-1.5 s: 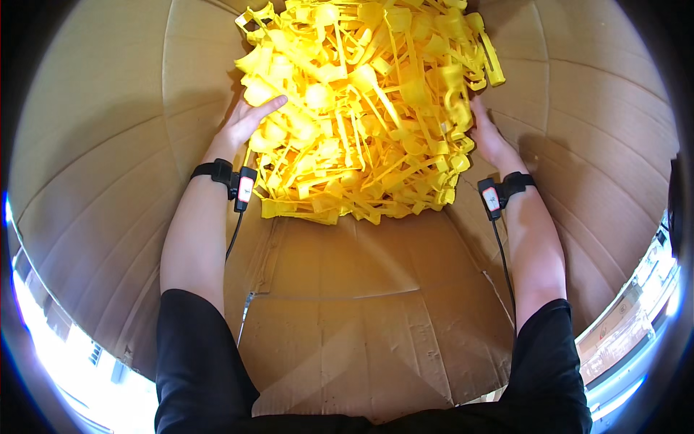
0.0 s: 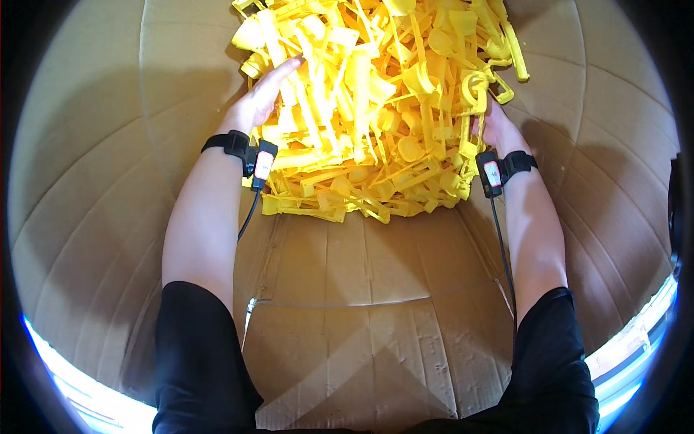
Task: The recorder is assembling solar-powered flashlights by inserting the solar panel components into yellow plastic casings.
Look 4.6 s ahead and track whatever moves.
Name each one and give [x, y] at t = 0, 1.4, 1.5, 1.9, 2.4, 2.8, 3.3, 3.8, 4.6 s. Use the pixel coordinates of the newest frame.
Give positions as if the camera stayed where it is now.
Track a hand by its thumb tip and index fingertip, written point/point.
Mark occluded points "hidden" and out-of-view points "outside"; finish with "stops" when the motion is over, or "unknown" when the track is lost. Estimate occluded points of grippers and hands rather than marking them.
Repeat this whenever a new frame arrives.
bunch of yellow plastic casings: [369, 92] [331, 45] [329, 27] outside hidden hidden hidden hidden [597, 380]
left hand: [294, 61]/[295, 60] [269, 13]/[296, 23] outside/[296, 12] outside unknown
right hand: [469, 84]/[455, 90] [438, 36]/[422, 42] [439, 11]/[419, 21] outside unknown

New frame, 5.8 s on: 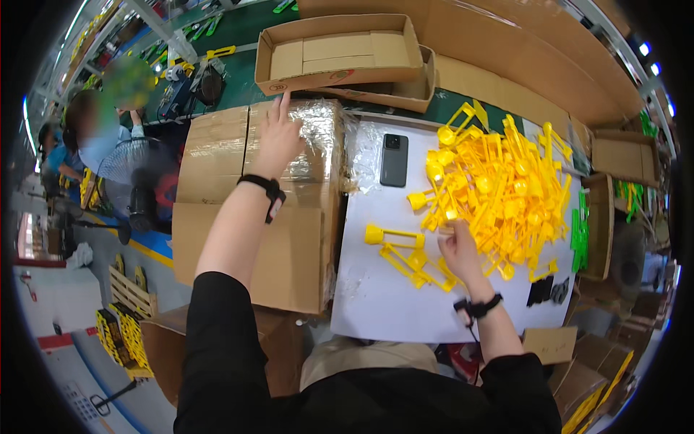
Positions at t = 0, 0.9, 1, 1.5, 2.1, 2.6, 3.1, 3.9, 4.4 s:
shallow cardboard tray: [338, 54] [267, 264] [265, 270] [259, 234] stops
shallow cardboard tray: [374, 89] [344, 85] [325, 112] [268, 139] stops
left hand: [300, 138]/[298, 125] [229, 309]/[228, 303] [218, 315]/[217, 310] [308, 374]/[305, 364] [402, 344]/[394, 344] [411, 338]/[404, 338] [448, 344]/[447, 342] outside [425, 349]/[434, 347]
right hand: [442, 241]/[446, 228] [380, 127]/[388, 126] [349, 172]/[354, 170] [408, 374]/[411, 371] [470, 336]/[477, 346] [467, 351]/[468, 351] [466, 343]/[473, 338] outside [513, 344]/[520, 337]

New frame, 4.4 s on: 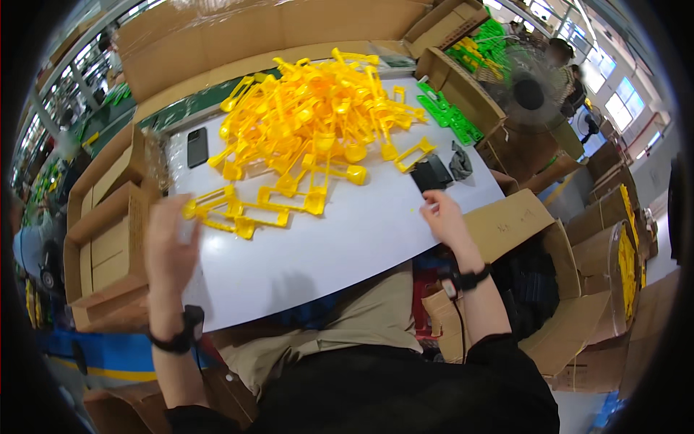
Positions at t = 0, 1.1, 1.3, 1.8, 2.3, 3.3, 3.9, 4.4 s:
yellow flashlight casing: [261, 214] [280, 217] [298, 206] [287, 199] [286, 207] [294, 208] stops
black solar panel: hidden [449, 145] [333, 208] [266, 192] [257, 199] [258, 199] [259, 199] [264, 200]
left hand: [177, 235]/[167, 210] [289, 205]/[286, 199] [304, 184]/[305, 182] [263, 177]/[266, 175] [254, 187]/[254, 187] [253, 187]/[259, 190] [254, 186]/[259, 186] [253, 185]/[263, 193]
right hand: [423, 211]/[427, 195] [453, 159]/[451, 155] [350, 206]/[349, 201] [272, 200]/[278, 188] [260, 207]/[263, 199] [254, 206]/[263, 192] [259, 209]/[264, 195] [268, 214]/[269, 205]

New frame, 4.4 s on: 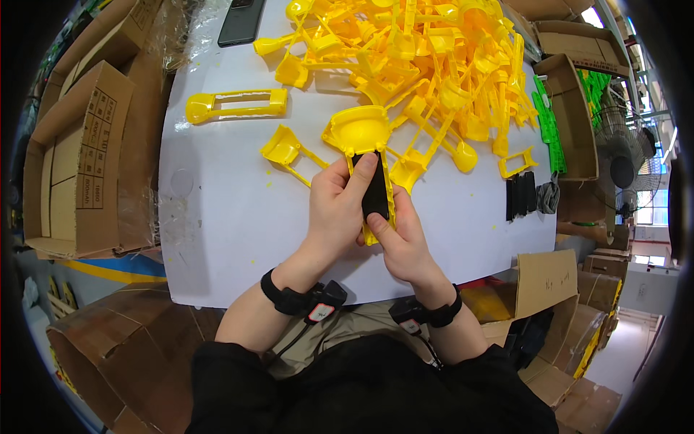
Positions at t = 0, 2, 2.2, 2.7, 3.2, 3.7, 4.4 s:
yellow flashlight casing: [369, 174] [460, 252] [465, 265] [443, 251] [441, 242] [419, 263] [430, 262]
black solar panel: [372, 187] [458, 263] [463, 275] [448, 259] [435, 268] [422, 276] [433, 272]
left hand: [366, 152]/[375, 173] [464, 295]/[458, 266] [467, 304]/[464, 271] [452, 279]/[451, 255] [438, 275]/[434, 247] [442, 284]/[433, 256] [436, 288]/[429, 280]
right hand: [369, 214]/[369, 190] [467, 286]/[453, 271] [474, 296]/[464, 282] [491, 290]/[498, 274] [451, 294]/[458, 279] [447, 289]/[439, 259] [428, 301]/[427, 286]

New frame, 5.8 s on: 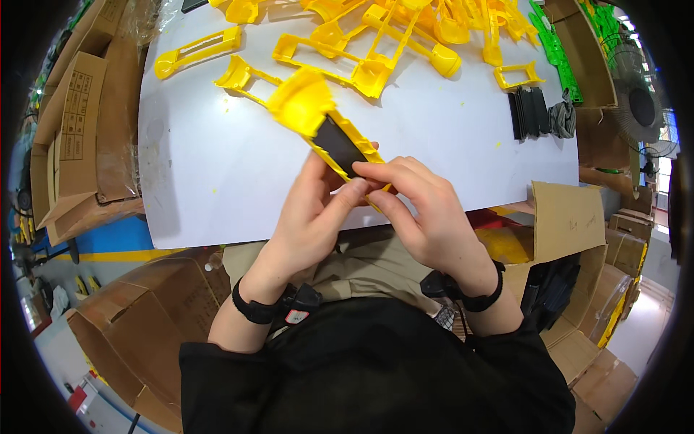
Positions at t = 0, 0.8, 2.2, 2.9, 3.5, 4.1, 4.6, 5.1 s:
yellow flashlight casing: [331, 138] [335, 157] [381, 167] [401, 174] [407, 190] [378, 234] [330, 268] [341, 276]
black solar panel: [340, 148] [349, 171] [383, 179] [402, 186] [407, 206] [367, 243] [331, 275] [341, 281]
left hand: [364, 185]/[365, 144] [368, 199]/[349, 172] [371, 205]/[366, 199] [379, 230]/[378, 206] [394, 255]/[373, 238] [342, 251]/[350, 226] [341, 274]/[336, 236] [353, 272]/[351, 246]
right hand: [380, 196]/[367, 176] [383, 197]/[382, 181] [367, 221]/[369, 188] [381, 221]/[382, 181] [378, 244]/[384, 205] [402, 259]/[405, 239] [339, 254]/[337, 246] [354, 257]/[352, 257]

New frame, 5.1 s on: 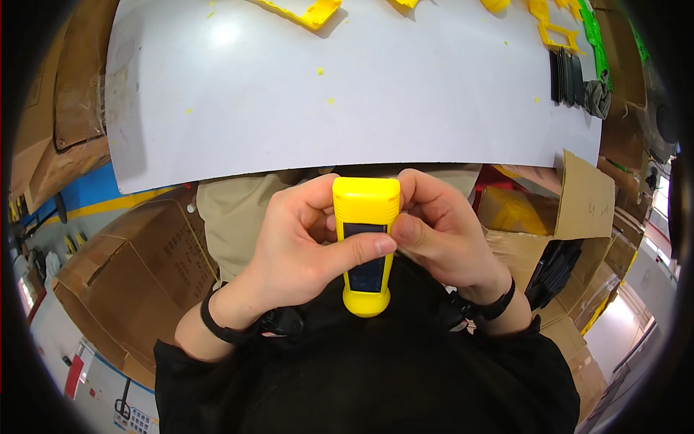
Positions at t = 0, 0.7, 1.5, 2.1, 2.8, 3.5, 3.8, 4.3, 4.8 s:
yellow flashlight casing: [367, 247] [430, 206] [498, 84] [466, 83] [520, 108] hidden hidden hidden hidden
black solar panel: [367, 257] [435, 200] [492, 113] [460, 119] [510, 141] hidden hidden hidden hidden
yellow flashlight casing: [291, 9] [291, 9] [291, 9] [291, 9] [291, 9] [291, 9] [291, 9] outside outside
left hand: [389, 243]/[385, 199] [380, 210]/[373, 202] [399, 199]/[393, 142] [397, 186]/[397, 146] [400, 193]/[408, 152] [534, 256]/[494, 195] unknown
right hand: [392, 218]/[385, 216] [441, 167]/[423, 128] [432, 178]/[434, 132] [428, 184]/[432, 151] [450, 187]/[473, 149] unknown

